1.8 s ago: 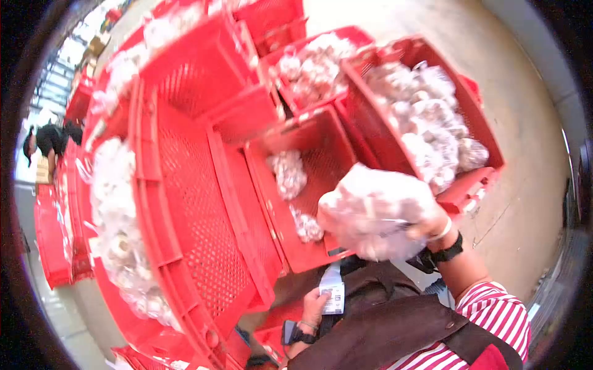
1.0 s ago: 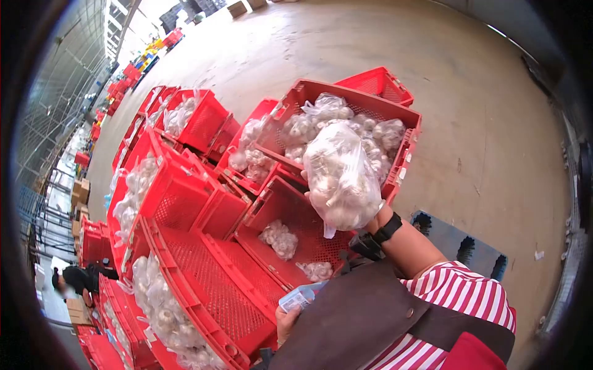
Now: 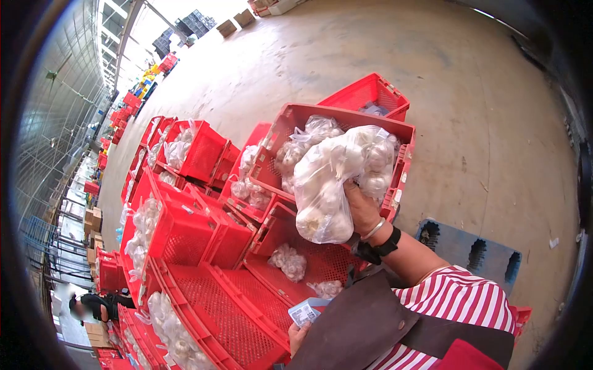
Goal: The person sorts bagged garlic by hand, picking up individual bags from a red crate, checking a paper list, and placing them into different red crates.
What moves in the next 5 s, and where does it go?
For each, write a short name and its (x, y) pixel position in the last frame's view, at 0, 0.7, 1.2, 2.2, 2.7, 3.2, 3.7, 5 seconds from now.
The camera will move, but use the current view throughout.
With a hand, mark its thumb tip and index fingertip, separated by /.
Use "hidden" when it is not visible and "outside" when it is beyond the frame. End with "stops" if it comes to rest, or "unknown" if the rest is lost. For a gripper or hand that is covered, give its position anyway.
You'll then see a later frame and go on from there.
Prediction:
strip of white printed labels: (304, 313) (306, 316) (299, 306) (363, 338) (362, 337) (349, 327) (324, 320) (297, 294)
clear plastic bag of garlic: (325, 190) (349, 200) (341, 199) stops
clear plastic bag of garlic: (326, 289) (326, 289) (326, 289) (326, 289) (325, 290) (318, 286) (335, 184) (351, 121)
left hand: (308, 322)/(310, 315) (304, 322)/(303, 314) (303, 312)/(301, 303) (360, 337)/(364, 335) (359, 337)/(363, 335) (349, 330)/(352, 329) (331, 330)/(332, 323) (300, 297)/(297, 289)
right hand: (346, 177)/(332, 172) (355, 176)/(341, 181) (309, 277)/(300, 265) (320, 280)/(321, 279) (329, 292)/(329, 291) (318, 284)/(319, 284) (349, 175)/(333, 176) (376, 118)/(364, 123)

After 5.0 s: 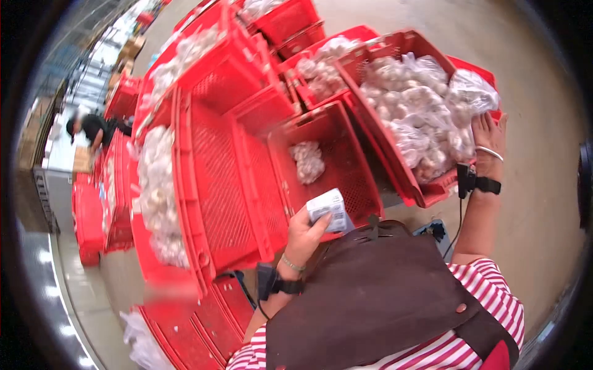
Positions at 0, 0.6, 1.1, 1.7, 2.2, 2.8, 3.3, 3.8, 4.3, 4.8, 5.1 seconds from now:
strip of white printed labels: (328, 210) (315, 238) (320, 271) (321, 261) (331, 264) (331, 269) (316, 258) (312, 247) (316, 229) (303, 243) (292, 243)
clear plastic bag of garlic: (472, 93) (417, 86) stops
clear plastic bag of garlic: (310, 169) (310, 169) (310, 169) (310, 169) (314, 170) (322, 186) (336, 188) (456, 161) (463, 145) (461, 116) (447, 109)
left hand: (330, 216)/(331, 204) (317, 238)/(319, 234) (316, 269)/(318, 267) (321, 260)/(322, 258) (330, 265)/(331, 264) (331, 266)/(332, 264) (315, 262)/(320, 261) (310, 259)/(319, 247) (316, 236)/(323, 229) (303, 245)/(308, 236) (295, 247)/(298, 237)
right hand: (501, 115)/(485, 107) (314, 221)/(315, 220) (304, 165)/(304, 163) (309, 173)/(306, 171) (317, 176)/(315, 172) (320, 187)/(321, 182) (354, 174)/(334, 168) (482, 178)/(440, 141) (502, 162)/(466, 129) (493, 125)/(458, 108) (465, 97)/(474, 96)

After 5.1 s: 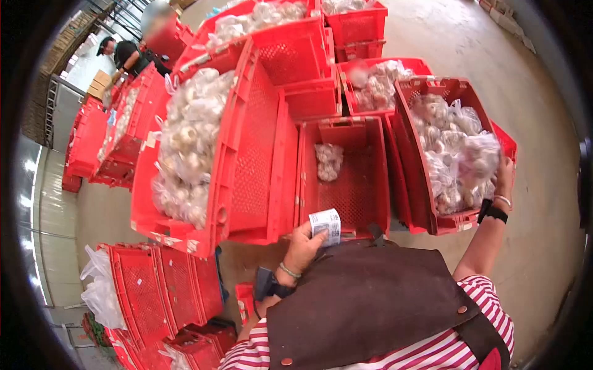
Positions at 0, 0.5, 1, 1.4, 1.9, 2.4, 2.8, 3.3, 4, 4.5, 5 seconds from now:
strip of white printed labels: (325, 227) (344, 236) (322, 269) (319, 284) (320, 276) (319, 239) (329, 229) (335, 211) (363, 198) (355, 219) (329, 249)
clear plastic bag of garlic: (480, 157) (451, 153) hidden hidden hidden hidden hidden hidden hidden hidden hidden
clear plastic bag of garlic: (328, 162) (328, 162) (328, 162) (328, 162) (329, 164) (361, 186) (409, 163) (427, 174) (480, 184) (479, 193) (479, 193)
left hand: (328, 231)/(332, 223) (347, 236)/(350, 230) (322, 270)/(322, 269) (316, 287)/(319, 290) (316, 278)/(317, 281) (317, 240)/(321, 236) (322, 237)/(329, 232) (334, 226)/(340, 222) (364, 204)/(367, 197) (358, 224)/(360, 219) (329, 256)/(328, 257)
right hand: (499, 152)/(504, 154) (353, 227)/(352, 220) (348, 171)/(348, 173) (322, 159)/(321, 154) (325, 157)/(324, 154) (372, 149)/(361, 149) (447, 135)/(434, 123) (462, 158)/(459, 143) (483, 181)/(500, 173) (363, 215)/(363, 208) (347, 181)/(347, 183)

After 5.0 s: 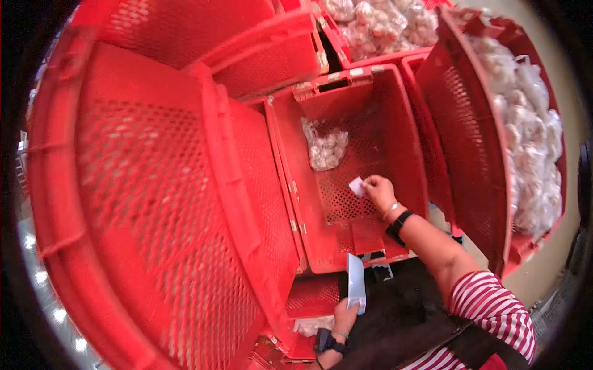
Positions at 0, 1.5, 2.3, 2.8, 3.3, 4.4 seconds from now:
strip of white printed labels: (356, 291) (345, 293) outside outside (406, 341) (433, 347)
clear plastic bag of garlic: (326, 149) (373, 255) outside outside hidden (555, 151)
left hand: (359, 304)/(357, 301) (360, 303)/(360, 299) outside outside (412, 343)/(415, 331) (437, 351)/(436, 338)
right hand: (363, 184)/(364, 186) (410, 260)/(379, 244) unknown

